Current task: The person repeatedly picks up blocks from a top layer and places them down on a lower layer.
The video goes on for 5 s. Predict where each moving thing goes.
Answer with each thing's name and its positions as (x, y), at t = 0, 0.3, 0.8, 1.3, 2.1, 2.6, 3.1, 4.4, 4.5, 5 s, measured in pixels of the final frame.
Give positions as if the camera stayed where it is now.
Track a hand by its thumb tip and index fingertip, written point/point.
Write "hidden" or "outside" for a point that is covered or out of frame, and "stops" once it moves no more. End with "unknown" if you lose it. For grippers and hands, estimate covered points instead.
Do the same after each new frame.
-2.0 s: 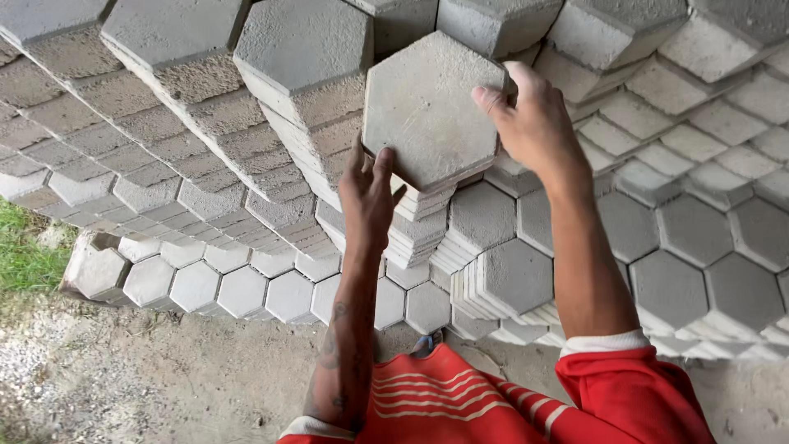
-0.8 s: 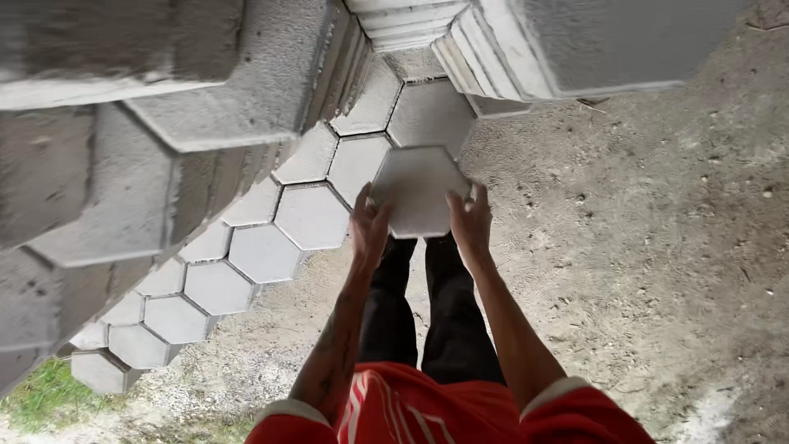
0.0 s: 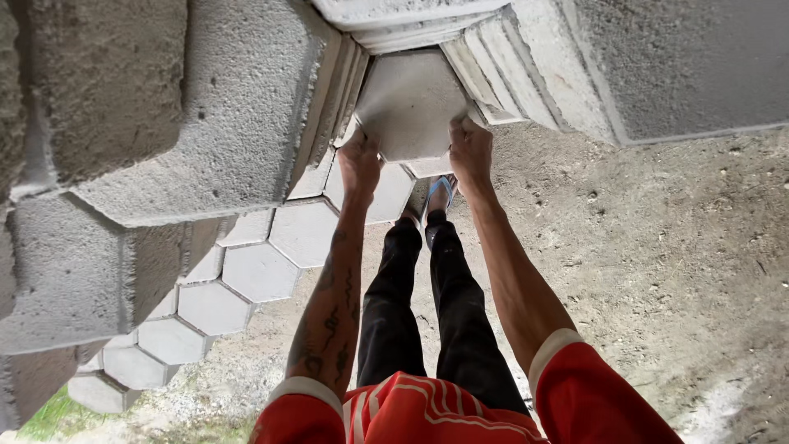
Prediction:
gray hexagonal concrete block: hidden hidden hidden hidden hidden hidden hidden (428, 287) (423, 245) (410, 137)
left hand: (376, 136)/(381, 126) (376, 140)/(376, 127) (379, 147)/(369, 138) (353, 297)/(360, 279) unknown
right hand: (452, 125)/(448, 141) (451, 116)/(445, 134) (447, 129)/(451, 133) (444, 297)/(449, 273) unknown

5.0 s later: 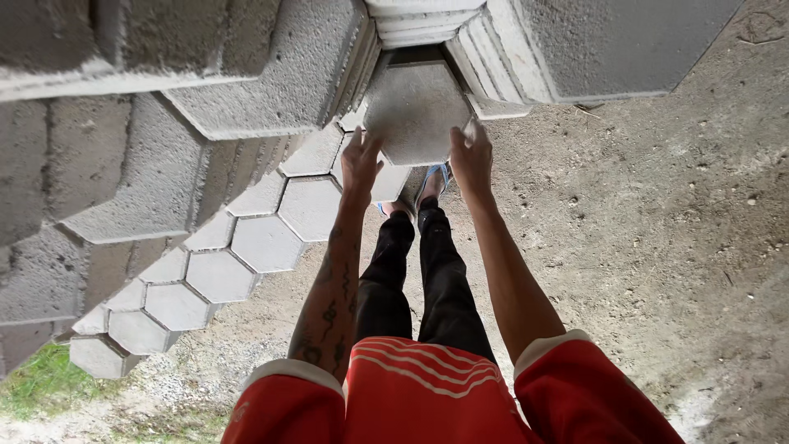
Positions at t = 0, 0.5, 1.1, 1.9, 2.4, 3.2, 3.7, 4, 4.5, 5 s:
gray hexagonal concrete block: (417, 113) (417, 103) (416, 83) stops
gray hexagonal concrete block: hidden hidden hidden hidden hidden hidden (438, 411) (441, 272) (423, 127) (420, 112)
left hand: (383, 130)/(361, 126) (381, 122)/(375, 118) (379, 237)/(379, 231) unknown
right hand: (453, 132)/(465, 118) (455, 110)/(450, 132) (465, 210)/(463, 216) unknown

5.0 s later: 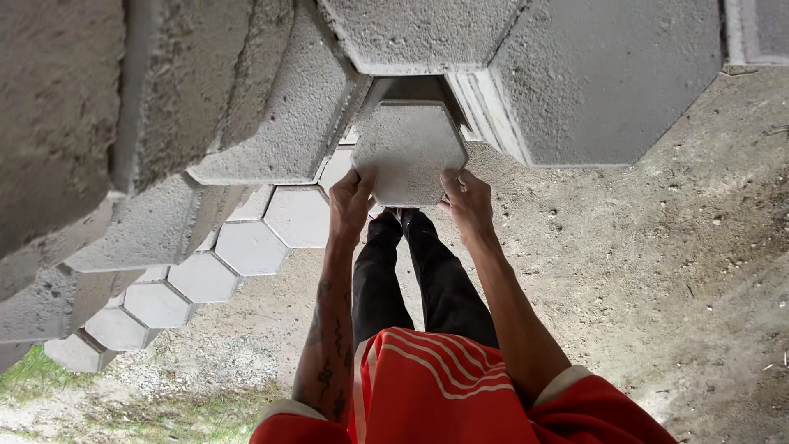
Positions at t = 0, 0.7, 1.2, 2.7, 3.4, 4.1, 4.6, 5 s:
gray hexagonal concrete block: (409, 153) (408, 134) (406, 122) (414, 84) stops
gray hexagonal concrete block: hidden hidden hidden hidden hidden (416, 341) (418, 194) (415, 174)
left hand: (373, 169)/(378, 165) (368, 153)/(373, 154) (367, 159)/(370, 149) unknown
right hand: (439, 169)/(444, 167) (449, 154)/(444, 174) (448, 153)/(449, 151) unknown

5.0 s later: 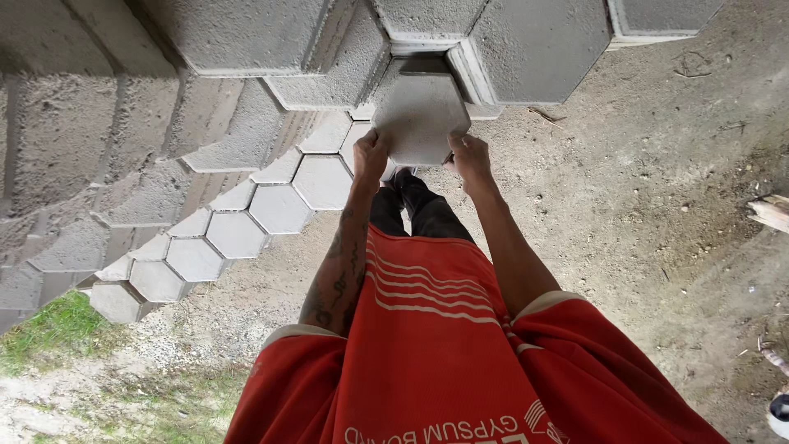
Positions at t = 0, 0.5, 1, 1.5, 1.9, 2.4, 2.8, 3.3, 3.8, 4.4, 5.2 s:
gray hexagonal concrete block: (419, 118) (416, 101) (426, 109) stops
gray hexagonal concrete block: (247, 30) (247, 30) (247, 30) outside (290, 30) (293, 43) (313, 67) (429, 194) (546, 77) (593, 30) (549, 103)
left hand: (385, 134)/(394, 142) (378, 122)/(383, 136) (376, 148)/(369, 140) (279, 140)/(288, 107) (225, 140)/(255, 119) (210, 105)/(206, 76) (238, 109)/(213, 74) (380, 206)/(366, 184) (472, 64)/(452, 36) (497, 79)/(482, 35) (375, 173)/(376, 163)
right hand: (449, 130)/(448, 137) (453, 113)/(447, 122) (445, 140)/(455, 130) outside (359, 131)/(358, 133) (337, 42)/outside (376, 60)/outside (473, 197)/(487, 165) (610, 70)/(605, 73) (593, 87)/(621, 55) (445, 128)/(435, 134)

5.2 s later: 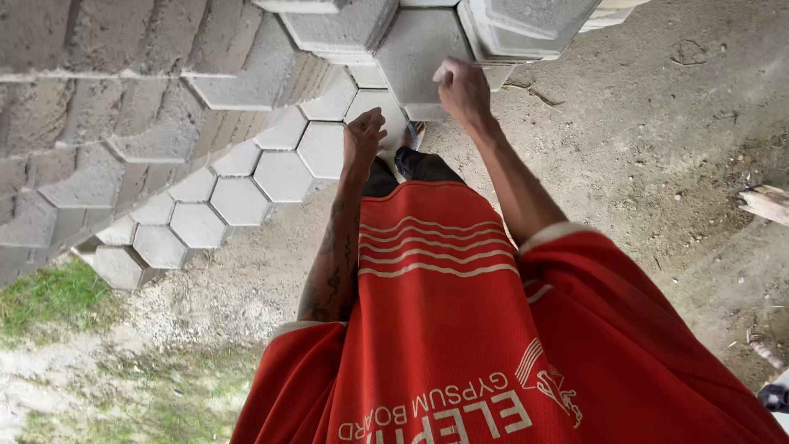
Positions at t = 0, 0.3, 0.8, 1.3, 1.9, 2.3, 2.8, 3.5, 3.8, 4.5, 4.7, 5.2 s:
gray hexagonal concrete block: (530, 15) (530, 15) outside outside (482, 62) (427, 88) (425, 89) (428, 56) (428, 58) (399, 76) stops
left hand: (378, 115)/(380, 109) (434, 47)/(436, 34) outside outside (421, 83)/(398, 51) (392, 97)/(374, 76) (398, 143)/(411, 100) (405, 113)/(413, 64) (405, 114)/(412, 65) (283, 89)/(291, 72) (266, 72)/(261, 52) (298, 38)/(281, 22)
right hand: (447, 75)/(437, 81) (544, 76)/(542, 59) outside outside (498, 85)/(536, 44) (452, 93)/(473, 74) (428, 135)/(429, 103) (433, 110)/(433, 70) (437, 110)/(432, 71) outside outside/(370, 23) outside

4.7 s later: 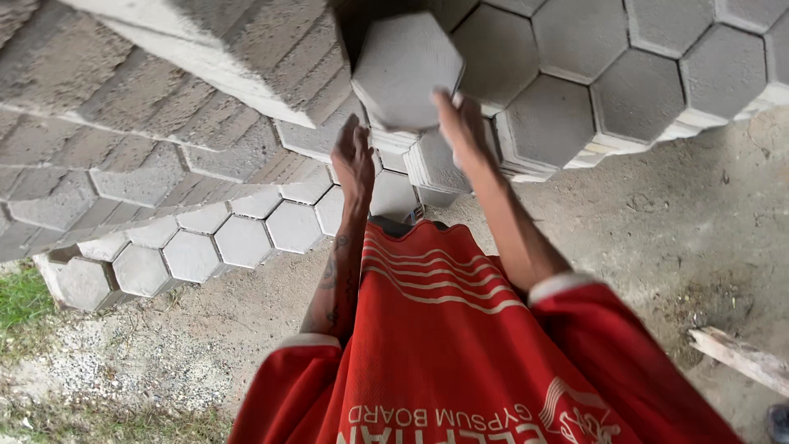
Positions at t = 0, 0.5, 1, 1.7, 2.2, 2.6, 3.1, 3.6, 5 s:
gray hexagonal concrete block: (408, 70) (420, 87) (444, 130) (470, 166) (472, 165) (475, 148) (478, 143) (467, 149) (467, 149)
left hand: (360, 128)/(354, 116) (387, 112)/(372, 101) (410, 133)/(390, 119) (442, 172)/(426, 148) (447, 205)/(457, 180) (455, 188)/(464, 159) (454, 185)/(464, 158) (399, 192)/(398, 178) (101, 151)/outside
right hand: (435, 89)/(454, 113) (446, 70)/(472, 42) (478, 127)/(482, 121) (491, 183)/(514, 168) (474, 208)/(480, 183) (482, 189)/(480, 164) (477, 189)/(485, 162) (474, 179)/(476, 172) outside

